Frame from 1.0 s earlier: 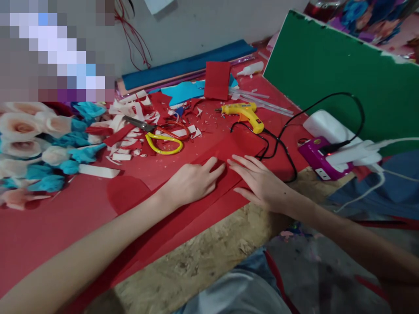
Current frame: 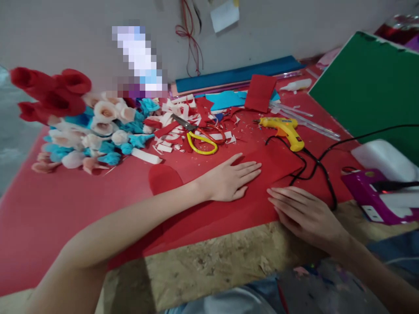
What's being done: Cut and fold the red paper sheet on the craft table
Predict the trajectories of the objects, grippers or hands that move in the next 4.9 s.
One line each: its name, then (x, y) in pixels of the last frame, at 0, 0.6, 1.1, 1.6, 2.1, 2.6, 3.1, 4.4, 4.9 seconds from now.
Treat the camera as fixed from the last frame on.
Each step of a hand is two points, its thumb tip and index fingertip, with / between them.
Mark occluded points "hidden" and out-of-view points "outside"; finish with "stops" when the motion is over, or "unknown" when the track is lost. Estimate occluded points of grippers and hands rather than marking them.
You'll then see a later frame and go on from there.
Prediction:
red paper strip: (239, 199) (226, 202) (222, 187) (209, 181) (206, 133) (203, 185) (231, 178) hidden hidden
left hand: (246, 189)/(261, 172) (247, 188)/(260, 157) (248, 188)/(263, 154) (234, 169)/(244, 147) (215, 175)/(217, 164) (200, 215)/(206, 208) (189, 216)/(196, 187) unknown
right hand: (280, 208)/(268, 200) (258, 182)/(268, 182) (257, 181)/(265, 180) (264, 158)/(255, 162) (249, 90)/(237, 38) (231, 112)/(227, 116) (237, 140)/(240, 150) unknown

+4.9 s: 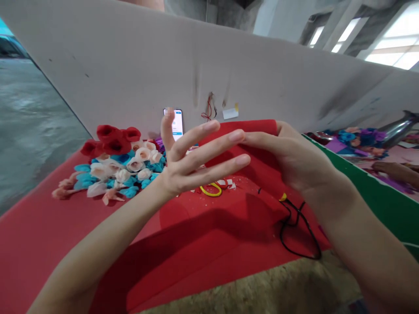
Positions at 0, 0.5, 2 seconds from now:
red paper strip: (252, 155) (239, 158) (243, 227)
left hand: (223, 159)/(224, 154) (238, 189)/(269, 185) (216, 275)/(228, 275)
right hand: (239, 138)/(226, 138) (240, 141)/(243, 152) (249, 182)/(248, 181)

